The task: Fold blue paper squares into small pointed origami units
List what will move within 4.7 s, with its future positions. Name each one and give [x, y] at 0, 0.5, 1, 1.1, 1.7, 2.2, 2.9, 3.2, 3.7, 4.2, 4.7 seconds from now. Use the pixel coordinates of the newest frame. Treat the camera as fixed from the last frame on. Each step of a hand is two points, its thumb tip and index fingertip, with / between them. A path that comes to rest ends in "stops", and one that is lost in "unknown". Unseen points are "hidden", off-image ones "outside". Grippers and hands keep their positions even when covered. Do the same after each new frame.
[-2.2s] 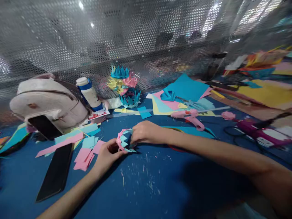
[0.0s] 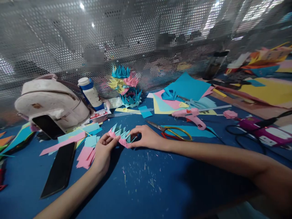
left hand: [115, 133]/[116, 131] [114, 133]/[116, 131] [115, 133]/[116, 131] [115, 133]/[117, 131] [114, 132]/[115, 131] [124, 139]/[118, 128] [128, 145]/[125, 151] [129, 144]/[125, 151] [129, 143]/[126, 151] [130, 143]/[128, 147] [131, 142]/[131, 145]
right hand: [128, 148]/[128, 140] [128, 143]/[129, 139] [128, 144]/[128, 143] [128, 144]/[128, 142] [127, 141]/[126, 141] [127, 138]/[128, 139] [133, 140]/[132, 142] [133, 141]/[133, 142] [132, 141]/[133, 141] [134, 140]/[135, 141] [133, 140]/[131, 139]

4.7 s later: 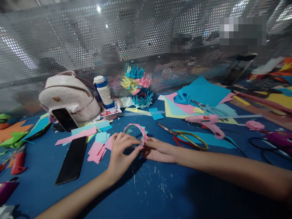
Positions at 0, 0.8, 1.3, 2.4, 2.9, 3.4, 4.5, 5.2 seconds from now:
pink and light blue origami crown: [136, 134] [134, 135] [138, 133] [138, 131] [137, 132] [137, 132] [130, 135] [139, 147]
left hand: [142, 144]/[142, 146] [141, 146]/[142, 151] [141, 144]/[141, 149] [140, 142]/[140, 147] [140, 142]/[140, 145] [141, 141]/[140, 145] [122, 131]/[126, 129] [128, 138]/[130, 147]
right hand: [144, 141]/[141, 141] [143, 142]/[142, 142] [145, 140]/[146, 140] [143, 139]/[144, 140] [142, 142]/[144, 140] [141, 141]/[142, 140] [145, 133]/[144, 127] [146, 134]/[148, 142]

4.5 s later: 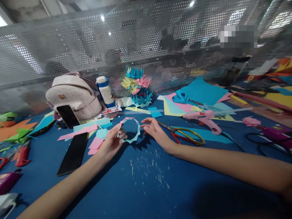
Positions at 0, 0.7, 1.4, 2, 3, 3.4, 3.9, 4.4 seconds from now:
pink and light blue origami crown: [129, 130] [137, 140] [137, 140] [138, 134] [135, 140] [127, 94] [137, 56] [133, 61]
left hand: [122, 126]/[126, 124] [127, 131]/[128, 140] [128, 134]/[134, 134] [130, 137]/[132, 123] [141, 150]/[132, 121] [136, 101]/[120, 79] [143, 56]/[135, 40] [137, 54]/[134, 51]
right hand: [143, 126]/[143, 122] [144, 127]/[146, 135] [143, 128]/[142, 132] [143, 125]/[146, 129] [141, 129]/[142, 134] [143, 126]/[137, 134] [141, 131]/[137, 136] [142, 134]/[137, 138]

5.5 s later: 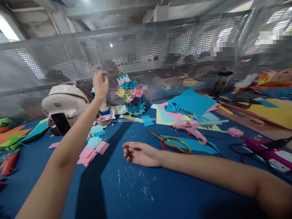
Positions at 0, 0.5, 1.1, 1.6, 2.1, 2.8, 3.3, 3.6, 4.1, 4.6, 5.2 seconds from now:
light blue paper square: [93, 142] [93, 142] [93, 142] [94, 139] [94, 139] [108, 132] [137, 169] [135, 173] [135, 174] stops
right hand: [129, 145]/[124, 147] [127, 147]/[124, 148] [126, 152]/[123, 152] [126, 152]/[123, 152] [126, 153]/[123, 153] [127, 141]/[127, 145] [135, 161]/[136, 161] [137, 171]/[135, 168] [140, 179]/[135, 174] [139, 180]/[133, 176] [139, 180]/[133, 177]

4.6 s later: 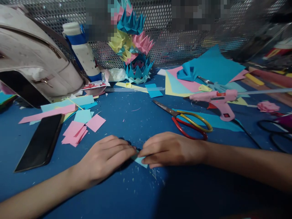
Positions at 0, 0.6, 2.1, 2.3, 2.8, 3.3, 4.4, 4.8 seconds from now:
light blue paper square: [141, 161] [141, 160] [141, 161] [141, 160] [139, 151] [139, 153] [140, 151] [140, 150]
left hand: [127, 157]/[136, 152] [125, 161]/[136, 156] [140, 168]/[137, 151] [140, 158]/[137, 152] [137, 140]/[136, 143] [131, 144]/[133, 149] [127, 156]/[137, 152] [130, 166]/[139, 154]
right hand: [151, 169]/[142, 162] [151, 168]/[142, 163] [142, 168]/[148, 159] [139, 172]/[144, 153] [142, 150]/[156, 152] [148, 151]/[140, 150] [147, 158]/[139, 153] [147, 160]/[139, 153]

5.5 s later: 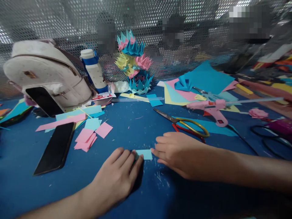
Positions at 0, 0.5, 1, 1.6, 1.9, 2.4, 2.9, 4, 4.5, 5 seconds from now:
light blue paper square: [144, 155] [145, 156] [145, 140] [146, 149] [147, 149] [146, 149] [142, 153] [149, 156] [146, 151] [147, 154]
left hand: [136, 168]/[144, 156] [145, 157]/[141, 150] [142, 136]/[139, 144] [140, 144]/[144, 147] [134, 148]/[144, 149] [144, 155]/[140, 147] [142, 142]/[138, 145] [147, 168]/[147, 161] [145, 152]/[141, 152] [135, 142]/[141, 137]
right hand: [158, 161]/[161, 160] [145, 154]/[149, 149] [148, 146]/[151, 149] [154, 140]/[145, 146] [153, 143]/[146, 144] [148, 155]/[150, 144] [148, 154]/[155, 156] [157, 148]/[154, 150] [149, 148]/[148, 148] [148, 152]/[148, 142]

